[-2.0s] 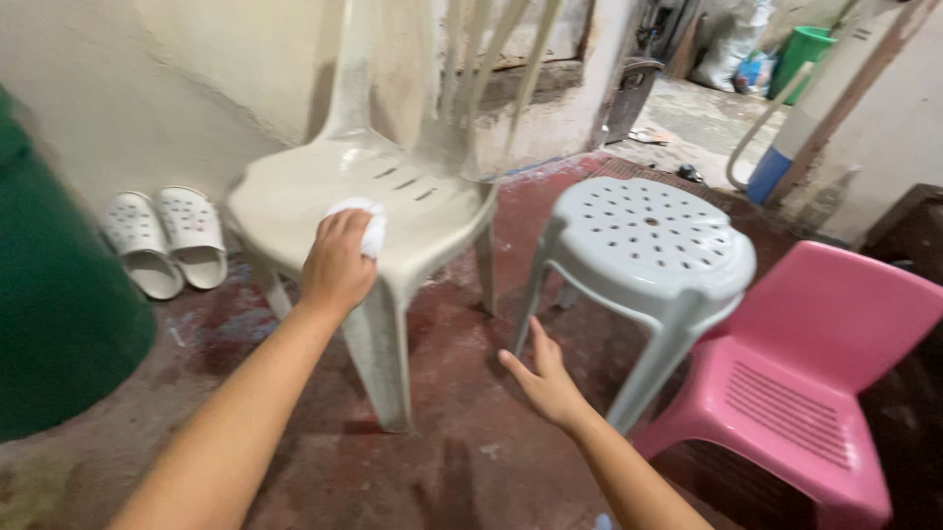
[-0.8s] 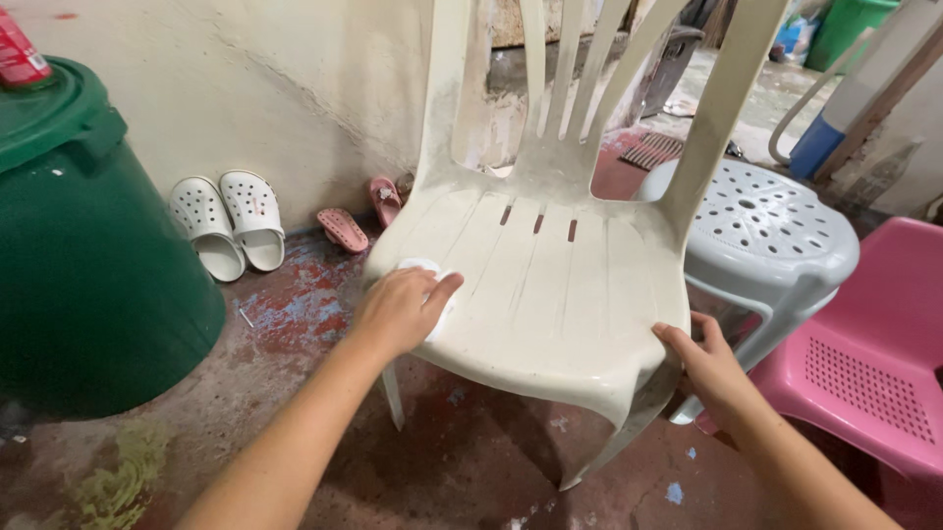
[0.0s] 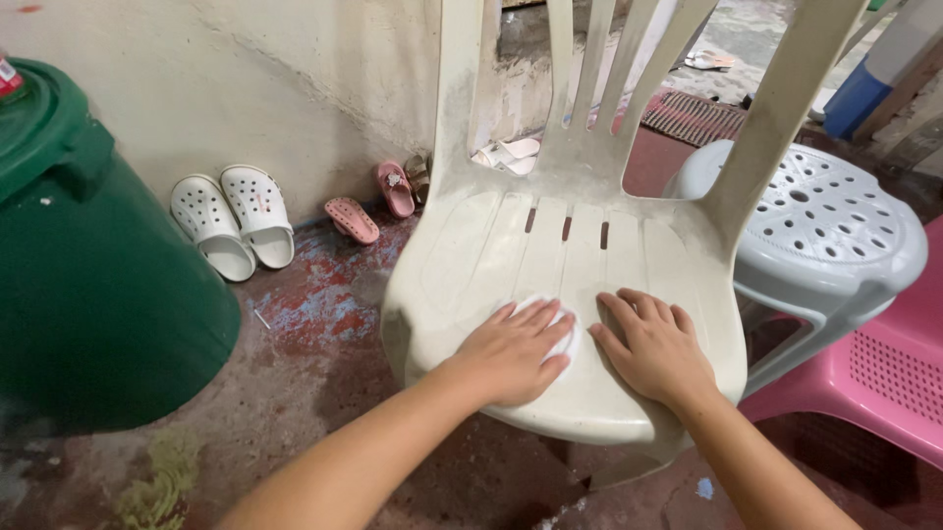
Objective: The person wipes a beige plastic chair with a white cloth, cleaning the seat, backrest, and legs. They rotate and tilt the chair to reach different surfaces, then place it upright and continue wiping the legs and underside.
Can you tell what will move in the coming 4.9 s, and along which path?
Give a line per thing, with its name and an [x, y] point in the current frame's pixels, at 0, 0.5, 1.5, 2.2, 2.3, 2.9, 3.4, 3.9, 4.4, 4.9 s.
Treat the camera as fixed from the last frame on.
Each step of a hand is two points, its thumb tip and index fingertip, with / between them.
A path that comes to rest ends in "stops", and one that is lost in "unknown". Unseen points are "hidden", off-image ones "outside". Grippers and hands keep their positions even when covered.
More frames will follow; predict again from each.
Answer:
beige plastic chair: [567, 225] [564, 224] [555, 224] [566, 223] [566, 223] [566, 223] [567, 235] [584, 236] [577, 236] [571, 238]
white cloth: [551, 325] [570, 276] [538, 193] [645, 218] [687, 249] [636, 328] [564, 373] [463, 347] [436, 306] [432, 289]
left hand: [561, 355]/[563, 313] [575, 303]/[579, 266] [570, 222]/[562, 182] [679, 241]/[673, 207] [703, 281]/[707, 240] [647, 375]/[666, 343] [596, 412]/[588, 358] [498, 374]/[492, 336] [468, 321]/[463, 282] [462, 308]/[456, 268]
right hand: [596, 329]/[604, 295] [598, 337]/[607, 303] [591, 341]/[604, 308] [643, 323]/[653, 294] [670, 325]/[677, 295] [695, 322]/[707, 304] [620, 324]/[619, 308] [609, 337]/[610, 310] stops

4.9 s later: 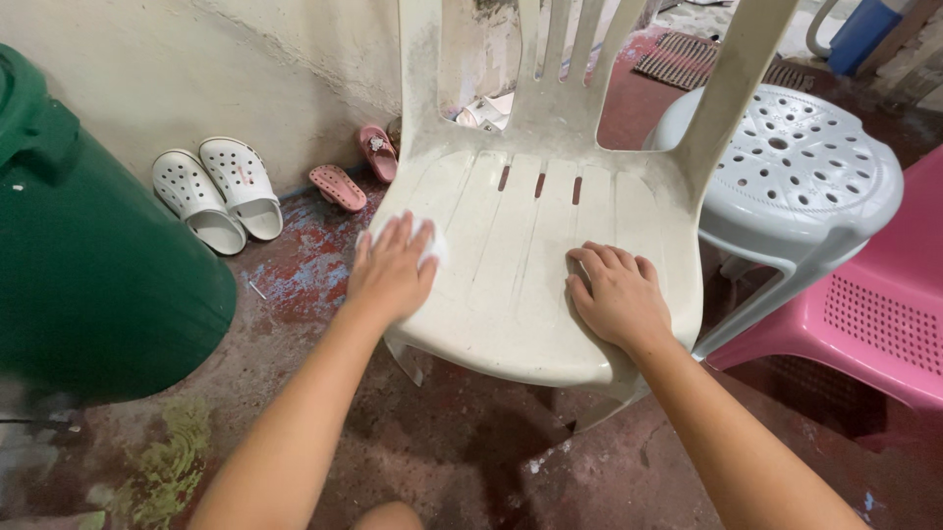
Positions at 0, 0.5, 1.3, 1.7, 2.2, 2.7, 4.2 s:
beige plastic chair: [539, 183] [547, 174] [524, 155] [521, 138] [529, 60] outside outside
white cloth: [407, 241] [484, 275] [521, 260] [483, 205] [578, 257] [593, 87] outside
left hand: [437, 258]/[430, 220] [491, 291]/[490, 250] [526, 286]/[543, 251] [509, 228]/[499, 191] [569, 299]/[598, 226] [616, 78]/[594, 155] outside
right hand: [573, 279]/[575, 255] [594, 269]/[585, 252] [633, 270]/[624, 247] [531, 291]/[558, 247] outside outside outside

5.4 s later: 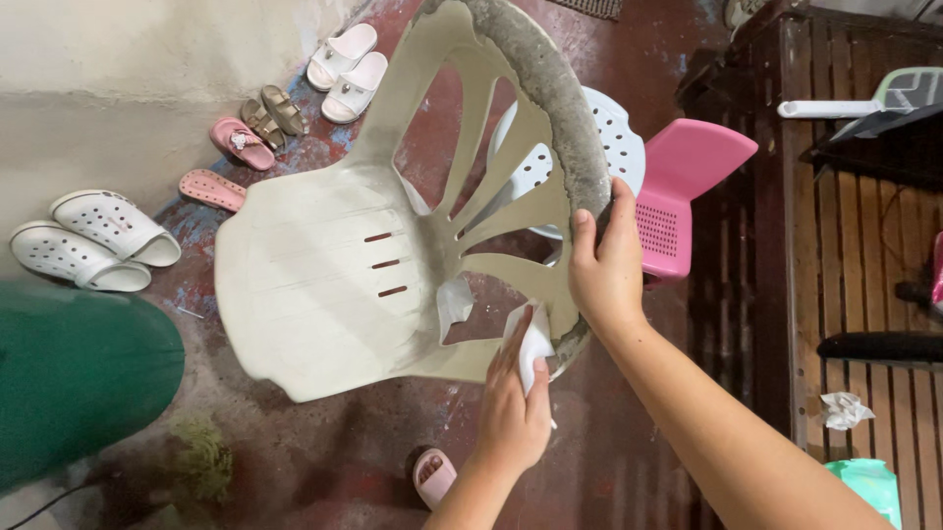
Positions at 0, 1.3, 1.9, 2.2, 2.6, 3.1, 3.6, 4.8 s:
beige plastic chair: [424, 253] [404, 254] [406, 258] [413, 254] [414, 254] [420, 253] [407, 255] [411, 228]
white cloth: [530, 342] [436, 340] [502, 330] [461, 334] [540, 361] [541, 260] [479, 258] [527, 170]
left hand: [533, 357]/[523, 313] [430, 345]/[435, 340] [505, 353]/[505, 366] [472, 337]/[478, 325] [548, 385]/[545, 319] [557, 282]/[543, 227] [485, 266]/[469, 250] [539, 215]/[524, 165]
right hand: [580, 212]/[611, 176] [573, 209]/[596, 172] [570, 213]/[594, 175] [576, 215]/[600, 178] [578, 209]/[583, 185] [586, 205]/[581, 189] [580, 207]/[585, 187] [569, 196]/[575, 170]

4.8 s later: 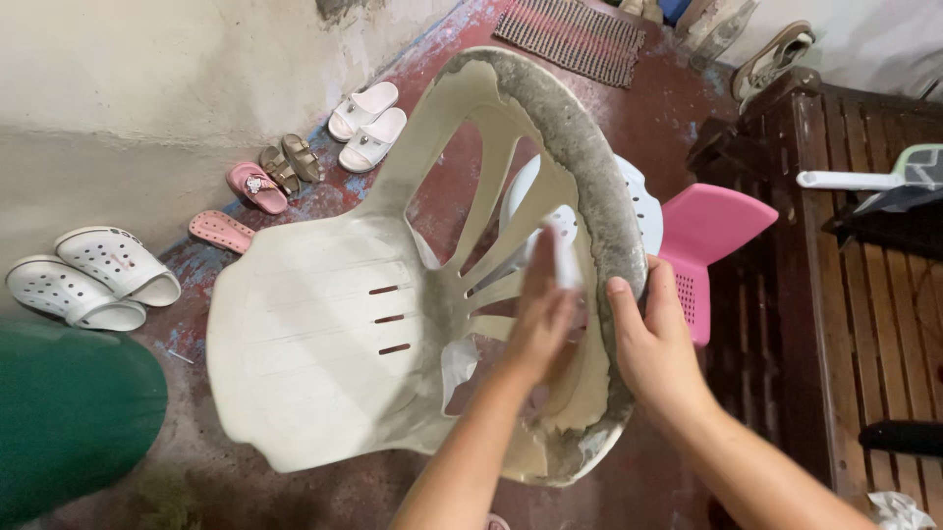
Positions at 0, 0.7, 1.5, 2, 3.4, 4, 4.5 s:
beige plastic chair: [433, 306] [442, 291] [424, 279] [424, 258] [406, 253] [407, 267] [415, 271]
white cloth: [560, 247] [491, 251] [575, 157] [549, 106] [450, 117] [408, 133] [460, 235]
left hand: [572, 296]/[556, 241] [500, 255]/[475, 232] [573, 205]/[570, 157] [576, 162]/[553, 112] [479, 154]/[445, 128] [436, 147]/[402, 142] [497, 255]/[479, 226]
right hand: [610, 284]/[615, 254] [597, 173]/[610, 149] [597, 173]/[615, 143] [594, 164]/[612, 139] [591, 169]/[606, 149] [589, 176]/[608, 153] [591, 181]/[607, 155]

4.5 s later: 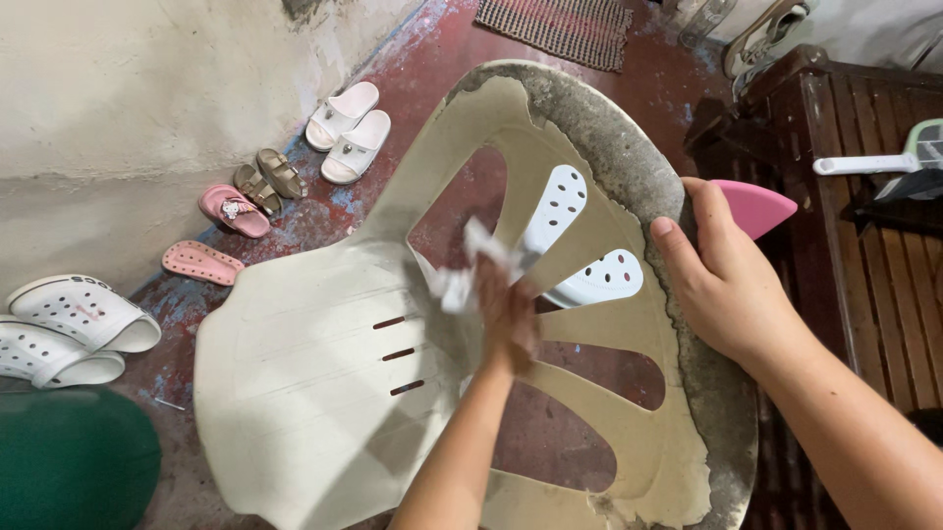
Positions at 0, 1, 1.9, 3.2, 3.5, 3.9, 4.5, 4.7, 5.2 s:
beige plastic chair: [446, 339] [449, 341] [448, 344] [463, 358] [471, 368] [480, 384] outside [326, 521] [251, 488]
white cloth: [477, 265] [531, 329] [510, 313] [659, 252] [590, 294] [640, 389] [428, 439] [340, 343] [76, 89]
left hand: [521, 286]/[497, 252] [554, 376]/[528, 326] [525, 331]/[503, 298] [698, 345]/[653, 255] [665, 350]/[594, 284] [727, 505]/[666, 389] outside/[418, 495] [157, 458]/[290, 395] outside
right hand: [658, 224]/[670, 186] [658, 227]/[668, 195] [661, 217]/[673, 183] [681, 213]/[691, 174] [677, 210]/[687, 168] [659, 232]/[665, 199] [636, 367]/[591, 288] [583, 432]/[549, 389] [462, 245]/[445, 113]

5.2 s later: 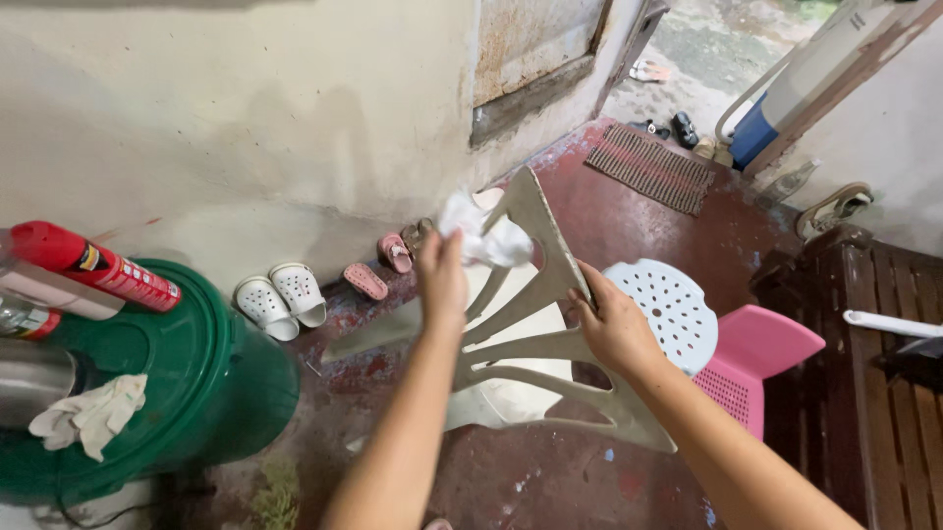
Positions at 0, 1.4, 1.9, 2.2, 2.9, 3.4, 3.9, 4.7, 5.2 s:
beige plastic chair: [494, 350] [479, 317] [466, 319] [471, 318] [477, 310] [479, 317] [485, 322] [499, 320] [503, 314]
white cloth: [483, 236] [472, 284] [453, 280] [497, 239] [530, 246] [489, 321] [496, 342] [545, 270] [560, 254]
left hand: [458, 230]/[463, 229] [476, 282]/[482, 265] [463, 286]/[468, 288] [521, 256]/[504, 242] [577, 279]/[560, 241] [522, 338]/[516, 312] [504, 360]/[505, 339] [580, 288]/[573, 270] [634, 292]/[620, 261]
right hand: [574, 294]/[576, 261] [574, 247]/[585, 255] [589, 254]/[604, 259] [589, 257]/[605, 265] [577, 231]/[580, 245] [555, 208]/[576, 226] [571, 216]/[596, 241] [597, 215]/[597, 230] [583, 219]/[579, 224]

